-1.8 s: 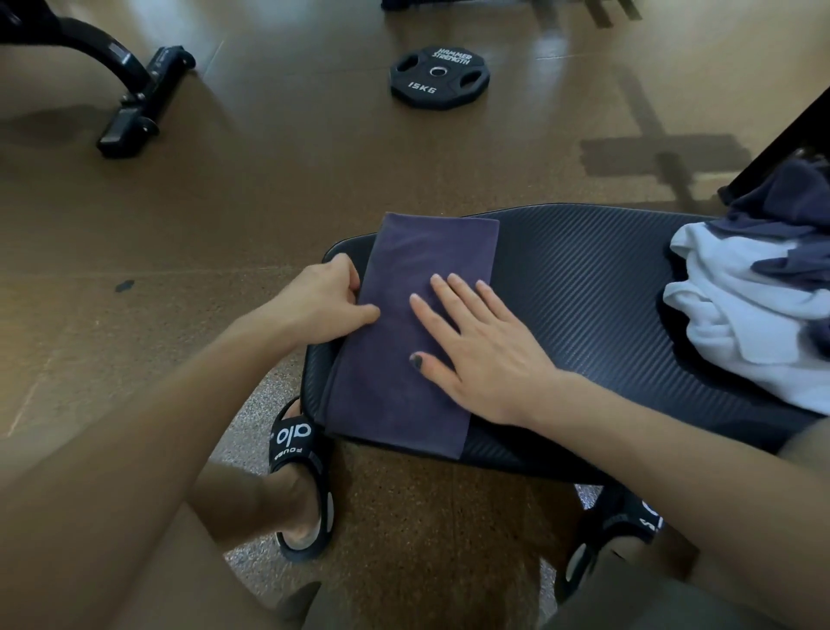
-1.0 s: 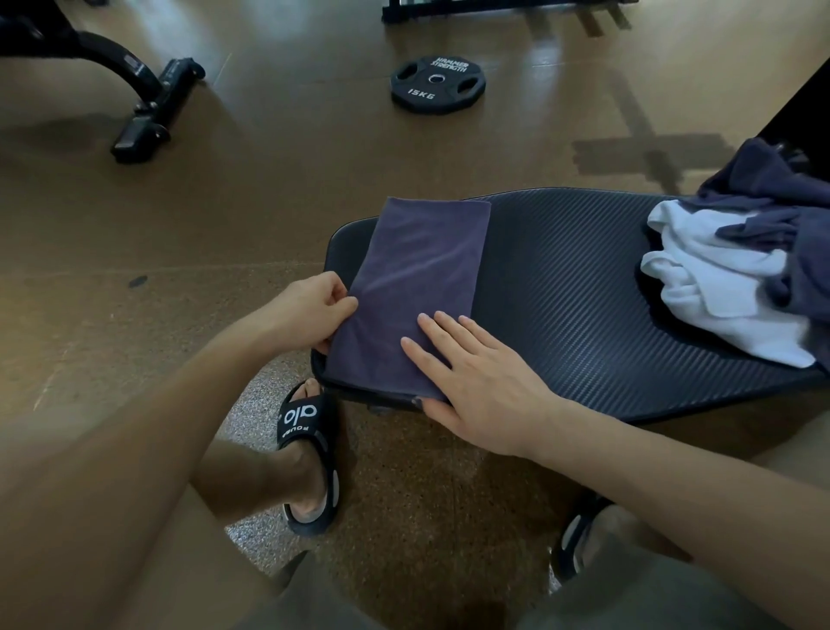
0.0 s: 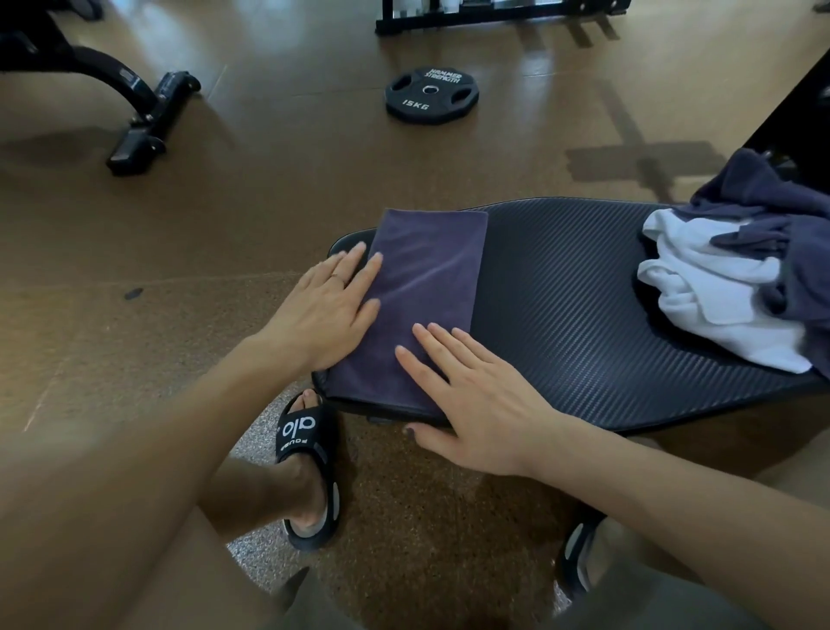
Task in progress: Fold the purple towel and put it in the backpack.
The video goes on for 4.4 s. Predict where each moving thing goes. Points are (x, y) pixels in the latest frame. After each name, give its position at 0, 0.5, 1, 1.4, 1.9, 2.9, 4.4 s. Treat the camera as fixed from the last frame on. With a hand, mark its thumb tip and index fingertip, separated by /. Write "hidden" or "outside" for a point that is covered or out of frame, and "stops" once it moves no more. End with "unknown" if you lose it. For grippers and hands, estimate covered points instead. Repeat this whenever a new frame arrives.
left hand: (373, 297)/(374, 250) (406, 248)/(408, 210) (410, 247)/(407, 211) (363, 327)/(380, 298) (362, 407)/(361, 379) (372, 360)/(372, 356) (371, 331)/(359, 350)
right hand: (409, 422)/(401, 343) (401, 368)/(404, 307) (436, 260)/(449, 217) (416, 382)/(394, 328) (425, 419)/(405, 373) (435, 415)/(424, 356) (476, 314)/(481, 326)

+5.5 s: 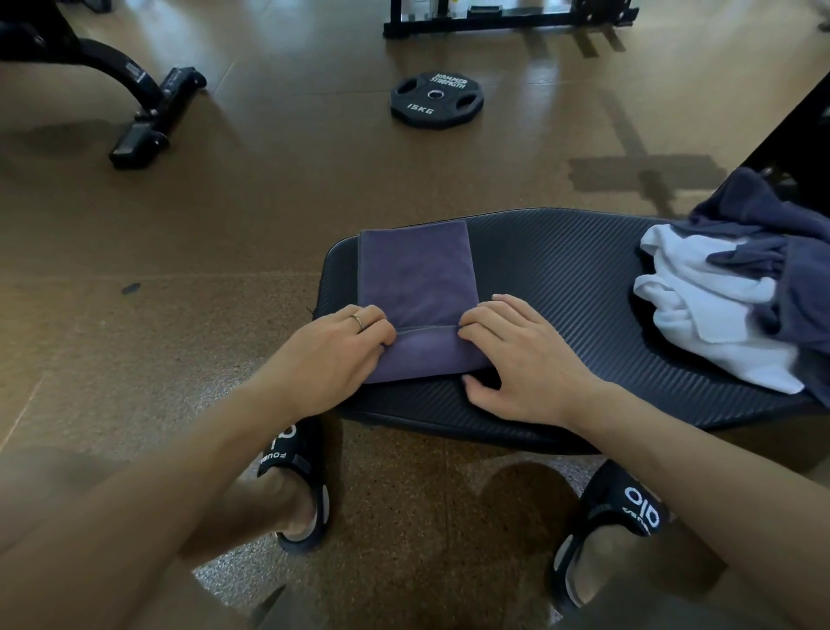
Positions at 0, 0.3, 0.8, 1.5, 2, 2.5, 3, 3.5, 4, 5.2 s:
purple towel: (418, 301) (415, 294) (412, 278) (413, 276) (415, 272) (410, 273) (440, 328) (508, 387) (723, 358) outside
left hand: (382, 346)/(386, 344) (381, 369)/(383, 339) (368, 285)/(364, 287) (382, 307)/(390, 290) (368, 283)/(372, 269) (367, 260)/(374, 247) (402, 323)/(417, 300) (512, 390)/(501, 359) (695, 348)/(696, 325) outside
right hand: (464, 372)/(464, 340) (471, 325)/(470, 325) (459, 266)/(472, 273) (443, 315)/(453, 297) (458, 269)/(453, 252) (457, 243)/(454, 225) (482, 301)/(479, 294) (559, 361)/(555, 359) outside outside

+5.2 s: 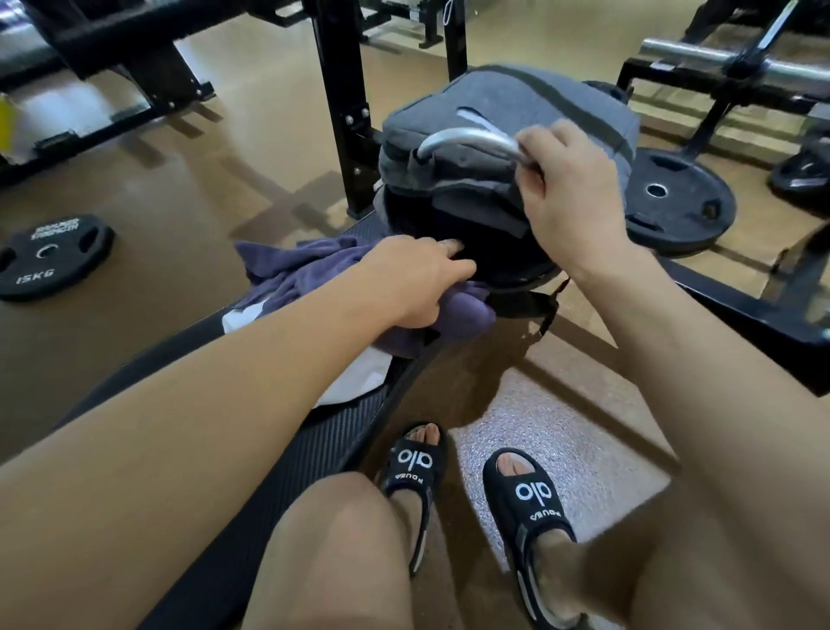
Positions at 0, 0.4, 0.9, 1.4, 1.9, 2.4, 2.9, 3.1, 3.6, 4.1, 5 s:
purple towel: (451, 314) (465, 317) (493, 216) (492, 242) hidden hidden hidden hidden hidden hidden hidden
purple towel: (305, 266) (305, 266) (305, 266) (305, 266) (305, 266) (305, 266) (305, 266) (305, 266) (301, 297) (285, 342) (185, 363)
left hand: (438, 291)/(461, 268) (448, 294)/(467, 275) (448, 216)/(473, 181) (465, 238)/(474, 223) (456, 239)/(472, 195) (399, 317)/(408, 284) (332, 360)/(332, 313) (331, 359)/(330, 310) (274, 346)/(276, 325) (179, 352)/(194, 358) (11, 365)/outside
right hand: (527, 158)/(525, 155) (534, 137)/(546, 92) (537, 81)/(533, 64) (537, 71)/(534, 77) (512, 92)/(506, 100) (460, 192)/(468, 196) (402, 297)/(391, 273) (376, 335)/(345, 289) (317, 313)/(322, 312) (285, 295)/(251, 273) (289, 249)/(244, 204)

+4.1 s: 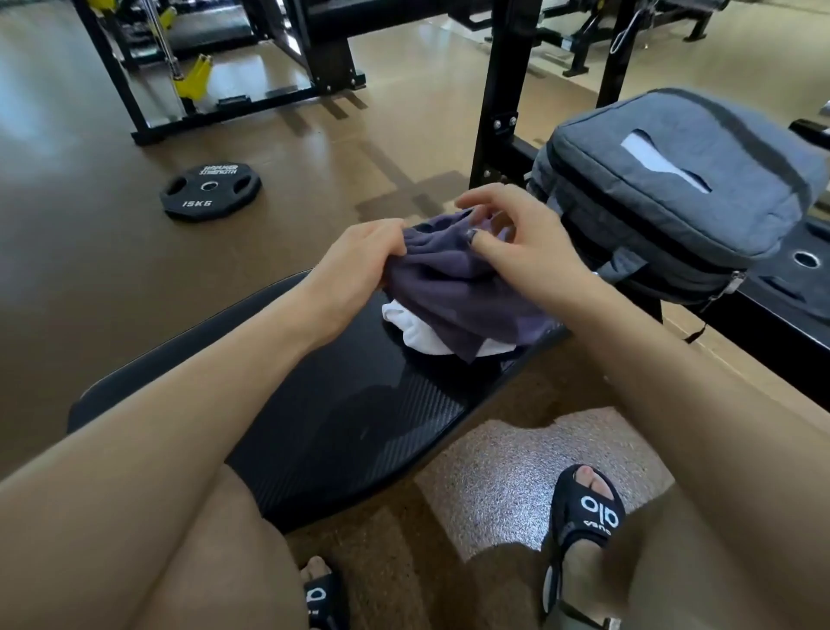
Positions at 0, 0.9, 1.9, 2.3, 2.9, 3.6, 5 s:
purple towel: (451, 283) (375, 275) (329, 344) (313, 359) (289, 300) (289, 307) (320, 384)
left hand: (407, 253)/(399, 267) (309, 223)/(280, 226) (215, 194)/(164, 208) (179, 216)/(118, 236) (137, 236)/(105, 275) (95, 208)/(105, 251) (247, 321)/(191, 356)
right hand: (479, 237)/(457, 212) (498, 198)/(476, 151) (339, 291)/(350, 263) (365, 250)/(371, 242) (373, 130)/(355, 141) (347, 188)/(312, 188) (279, 120)/(284, 128)

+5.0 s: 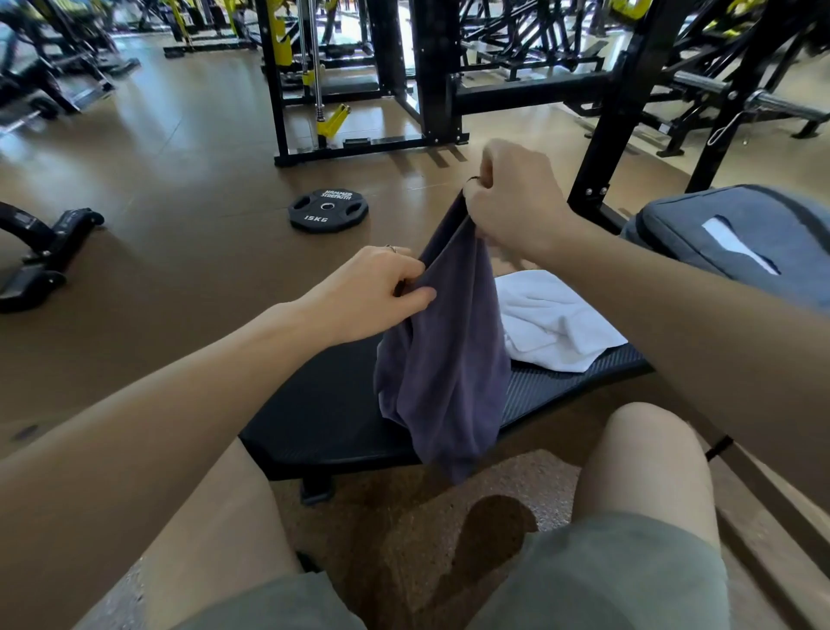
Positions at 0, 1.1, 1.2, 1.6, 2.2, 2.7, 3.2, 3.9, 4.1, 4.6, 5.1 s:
purple towel: (447, 351) (458, 290) (458, 289) (448, 299) (442, 313) (436, 325) (423, 318) (379, 288) (377, 279) (369, 285) (363, 293)
left hand: (428, 292)/(395, 305) (389, 312)/(386, 317) (391, 315)/(379, 327) (381, 317)/(351, 334) (359, 340)/(341, 339) (355, 344)/(345, 343) (333, 293)/(315, 307) (253, 207)/(245, 202) (241, 201)/(234, 200) (232, 214)/(249, 206) (226, 223)/(228, 218)
right hand: (483, 180)/(484, 185) (497, 121)/(494, 119) (504, 121)/(499, 118) (529, 146)/(523, 144) (541, 187)/(535, 185) (536, 193)/(529, 190) (550, 211)/(527, 207) (507, 169)/(505, 170) (509, 162)/(502, 161) (510, 187)/(481, 195) (490, 197)/(497, 205)

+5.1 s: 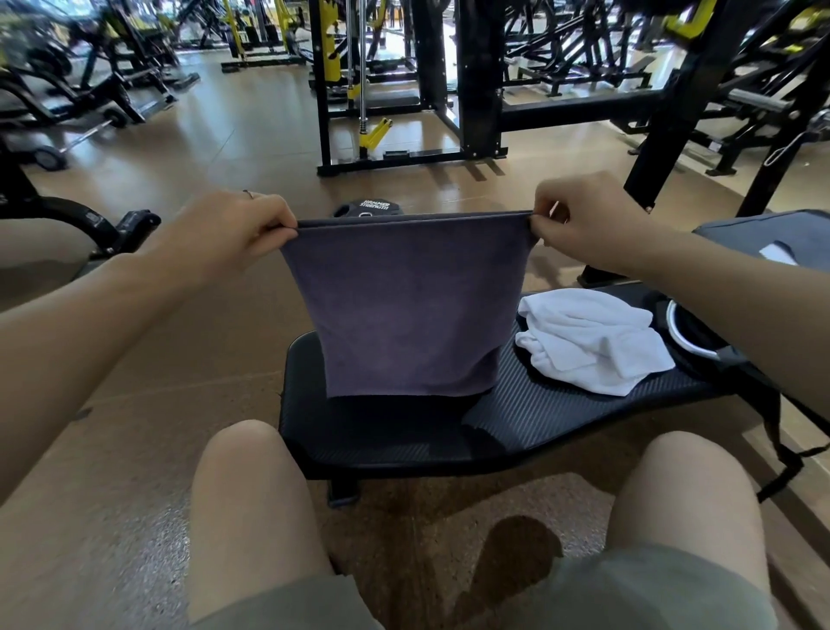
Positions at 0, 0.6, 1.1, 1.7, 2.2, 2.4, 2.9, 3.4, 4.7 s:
purple towel: (409, 304) (400, 306) (408, 297) (396, 268) (396, 196) (412, 260) (434, 383) (429, 389) (424, 394)
left hand: (287, 233)/(289, 228) (282, 229)/(287, 223) (279, 231)/(294, 225) (265, 192)/(278, 188) (266, 131)/(277, 126) (299, 269)/(312, 265) (345, 466)/(354, 468) (358, 350)/(328, 335) (346, 319)/(348, 319)
right hand: (539, 216)/(547, 224) (530, 225)/(549, 232) (532, 223)/(547, 225) (514, 191)/(513, 176) (522, 131)/(509, 122) (531, 260)/(525, 257) (552, 442)/(544, 439) (461, 367)/(457, 339) (444, 351)/(452, 323)

